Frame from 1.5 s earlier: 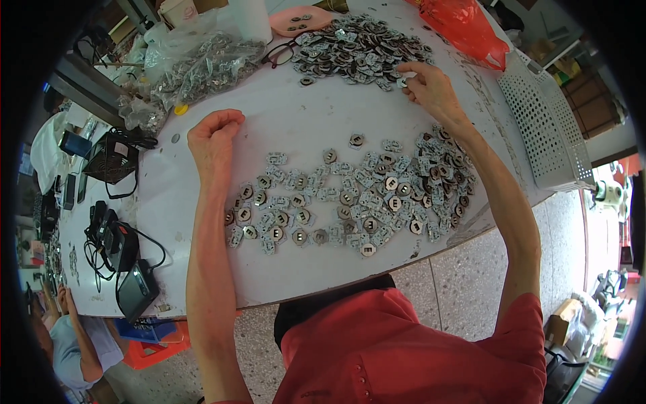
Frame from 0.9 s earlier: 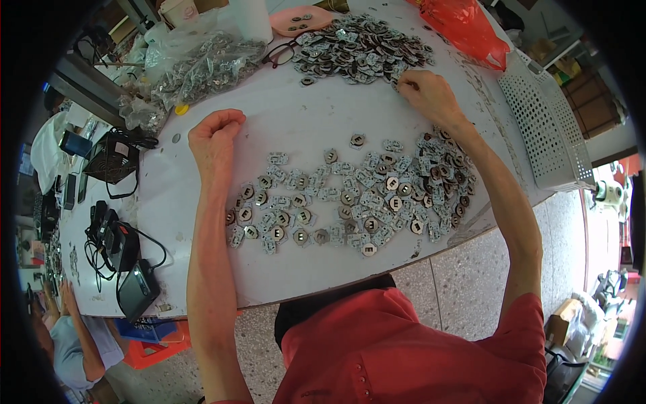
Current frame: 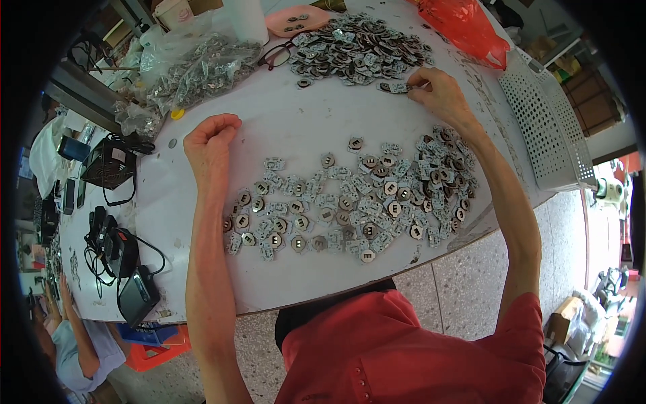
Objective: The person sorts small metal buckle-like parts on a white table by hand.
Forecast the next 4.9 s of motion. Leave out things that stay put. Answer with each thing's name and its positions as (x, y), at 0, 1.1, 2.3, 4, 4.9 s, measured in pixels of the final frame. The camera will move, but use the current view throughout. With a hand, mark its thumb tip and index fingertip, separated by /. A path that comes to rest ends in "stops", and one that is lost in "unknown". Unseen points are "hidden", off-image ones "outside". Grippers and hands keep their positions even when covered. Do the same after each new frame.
small metal buckle: (400, 89) (384, 137) hidden hidden hidden
small metal buckle: hidden hidden (408, 75) (408, 89) hidden
right hand: (413, 93)/(412, 81) (395, 129)/(394, 119) (405, 84)/(405, 73) (411, 92)/(404, 83) (412, 83)/(413, 74)

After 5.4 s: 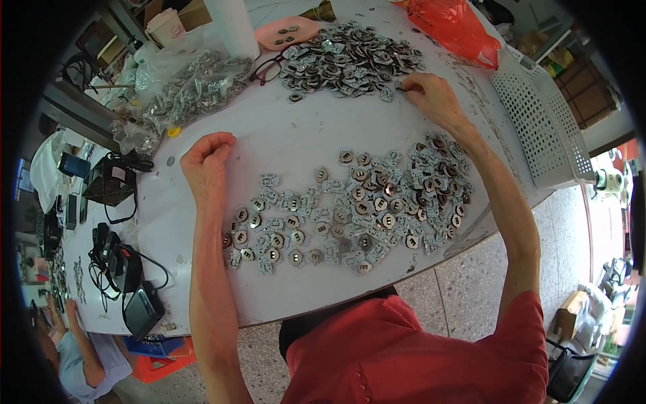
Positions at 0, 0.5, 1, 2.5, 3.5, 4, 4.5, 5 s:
small metal buckle: hidden hidden hidden hidden (387, 78) (398, 90) (393, 169) hidden
right hand: (406, 97)/(404, 84) (405, 87)/(395, 79) (388, 97)/(391, 85) (401, 93)/(398, 85) (388, 84)/(392, 73) (399, 99)/(401, 88) (395, 186)/(390, 175) (374, 83)/(368, 70)

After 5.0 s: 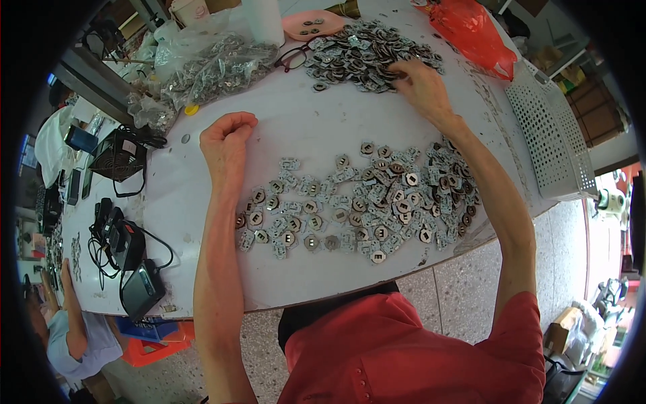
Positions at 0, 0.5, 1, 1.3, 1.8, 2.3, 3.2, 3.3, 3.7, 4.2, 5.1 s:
small metal buckle: hidden (409, 105) (415, 103) (406, 131) (404, 143) stops
small metal buckle: hidden hidden hidden hidden (399, 88) (419, 92) (418, 94) (418, 94) (424, 113) hidden hidden
right hand: (395, 82)/(391, 69) (425, 97)/(423, 88) (413, 113)/(410, 102) (411, 134)/(410, 128) (398, 101)/(399, 94) (419, 91)/(418, 82) (427, 86)/(424, 82) (433, 89)/(430, 85) (427, 117)/(423, 103) (396, 92)/(395, 78) (409, 80)/(409, 73)

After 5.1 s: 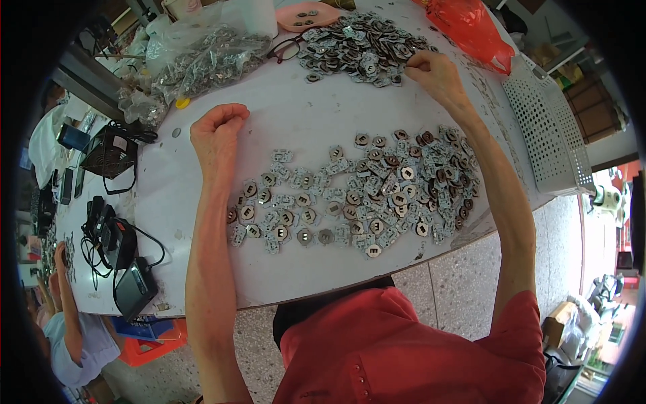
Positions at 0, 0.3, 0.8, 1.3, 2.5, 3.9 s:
small metal buckle: (397, 79) (399, 80) (411, 94) hidden hidden hidden
right hand: (406, 72)/(406, 66) (400, 84)/(398, 74) (413, 94)/(416, 92) (395, 86)/(396, 77) (398, 93)/(398, 87) (415, 157)/(412, 146)

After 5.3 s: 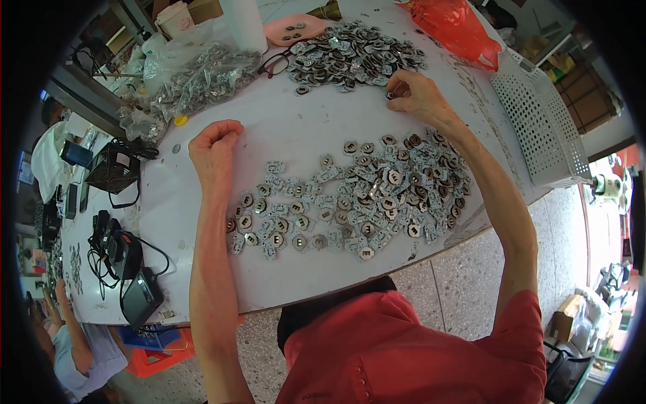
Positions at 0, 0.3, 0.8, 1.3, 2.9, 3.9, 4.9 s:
small metal buckle: (391, 96) (394, 102) (389, 107) (383, 113) hidden hidden hidden
small metal buckle: hidden (374, 93) (374, 93) (374, 93) (418, 112) hidden hidden
right hand: (391, 105)/(394, 94) (397, 113)/(401, 102) (394, 116)/(392, 106) (391, 120)/(387, 111) (421, 127)/(425, 117) (406, 93)/(406, 80) (400, 90)/(395, 83)

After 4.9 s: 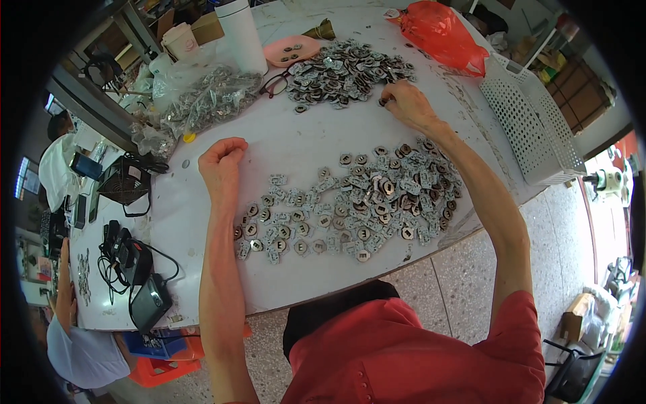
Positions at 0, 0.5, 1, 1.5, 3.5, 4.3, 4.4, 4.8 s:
small metal buckle: hidden hidden (392, 95) (403, 112) hidden hidden hidden hidden
small metal buckle: hidden hidden hidden (390, 94) (386, 110) hidden hidden hidden
right hand: (391, 103)/(387, 97) (388, 136)/(381, 123) (395, 91)/(391, 84) (407, 104)/(402, 101) (393, 117)/(389, 112) (371, 107)/(368, 96) (369, 106)/(366, 95) (371, 111)/(370, 100)

